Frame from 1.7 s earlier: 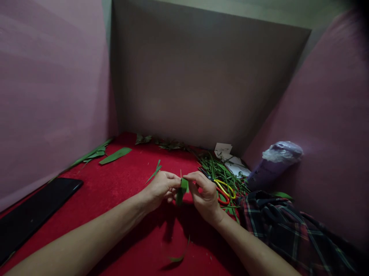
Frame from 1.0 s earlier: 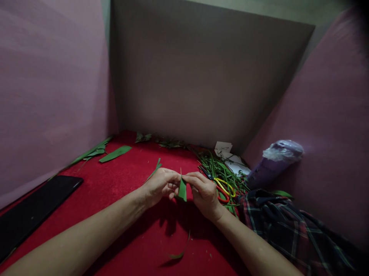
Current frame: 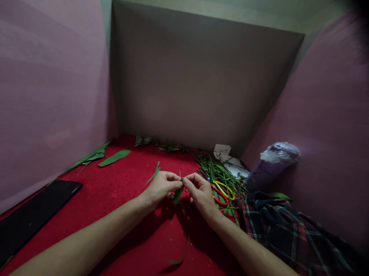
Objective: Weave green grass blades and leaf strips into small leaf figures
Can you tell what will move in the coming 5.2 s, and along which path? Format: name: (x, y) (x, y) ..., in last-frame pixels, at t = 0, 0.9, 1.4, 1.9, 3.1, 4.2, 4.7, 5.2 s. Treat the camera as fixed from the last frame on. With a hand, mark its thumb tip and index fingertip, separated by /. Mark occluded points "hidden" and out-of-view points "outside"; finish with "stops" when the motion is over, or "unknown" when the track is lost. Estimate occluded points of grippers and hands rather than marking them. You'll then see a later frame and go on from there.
green leaf strip figure on a grass stem: (179, 192) (179, 187) (178, 186) (179, 186) (177, 181) (175, 176) stops
scissors with red and yellow handles: (219, 191) (219, 191) (219, 191) (219, 191) (209, 163) (190, 184) stops
left hand: (185, 184)/(184, 187) (182, 179)/(182, 180) (180, 176)/(179, 177) (181, 174)/(179, 177) (177, 173)/(176, 175) (174, 169)/(173, 168) stops
right hand: (185, 179)/(185, 184) (185, 182)/(179, 178) (178, 187)/(181, 195) (180, 186)/(181, 194) (209, 166)/(210, 156) (186, 191)/(189, 181) (184, 192)/(188, 184) (184, 191)/(188, 184)

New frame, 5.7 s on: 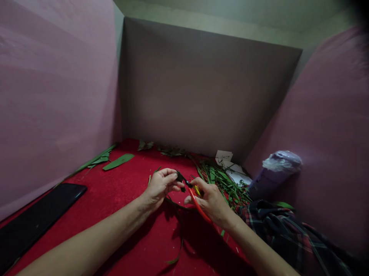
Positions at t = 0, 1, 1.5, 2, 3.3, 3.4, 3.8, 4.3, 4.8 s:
green leaf strip figure on a grass stem: (180, 182) (179, 179) (179, 180) (179, 180) (180, 180) (181, 180) (178, 184) (178, 187) (178, 189)
scissors with red and yellow handles: (194, 191) (192, 191) (193, 192) (193, 191) (193, 191) (193, 190) (203, 186) (208, 188) (208, 188)
left hand: (178, 176)/(176, 174) (178, 174)/(177, 174) (178, 175)/(177, 174) (178, 175)/(177, 175) (178, 175)/(176, 174) (179, 175)/(177, 175) (177, 175)/(175, 175) (177, 178)/(176, 179) (177, 181)/(175, 182)
right hand: (187, 196)/(191, 190) (187, 198)/(190, 187) (186, 199)/(191, 188) (185, 200)/(191, 191) (187, 196)/(192, 190) (188, 194)/(192, 190) (205, 187)/(203, 183) (197, 187)/(189, 182) (185, 201)/(179, 192)

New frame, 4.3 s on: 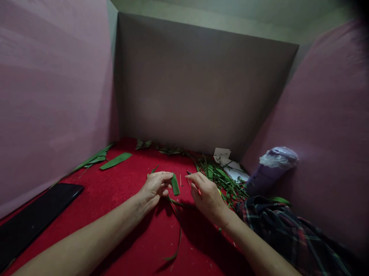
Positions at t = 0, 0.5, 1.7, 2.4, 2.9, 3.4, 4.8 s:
green leaf strip figure on a grass stem: (175, 185) (175, 187) (175, 190) (175, 190) (175, 191) (176, 193) (182, 178)
left hand: (174, 176)/(173, 177) (175, 179)/(172, 181) (173, 180)/(172, 184) (173, 182)/(171, 184) (174, 182)/(171, 185) (178, 184)/(174, 187) (174, 179)/(173, 179)
right hand: (194, 185)/(186, 179) (182, 199)/(176, 189) (184, 198)/(178, 192) (184, 199)/(179, 194) (183, 200)/(178, 194) (183, 200)/(178, 199) (193, 183)/(193, 186)

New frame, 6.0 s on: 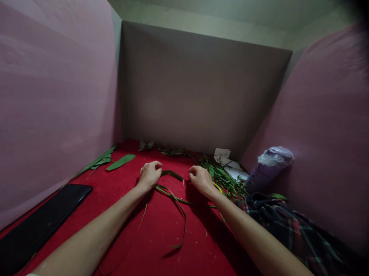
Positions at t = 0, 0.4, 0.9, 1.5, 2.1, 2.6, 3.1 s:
thin pale stick: (183, 180) (184, 174) (185, 167) (189, 176) (184, 183) (191, 176) (190, 178)
left hand: (161, 169)/(163, 167) (161, 169)/(163, 167) (180, 174)/(183, 177) (188, 180)/(187, 184) (185, 181)/(183, 184) (189, 178)/(184, 183) (191, 178)/(189, 184)
right hand: (192, 173)/(189, 174) (183, 178)/(185, 179) (187, 163)/(191, 169) (190, 169)/(193, 176) (189, 184)/(184, 187) (196, 171)/(196, 177) (195, 172)/(195, 180)

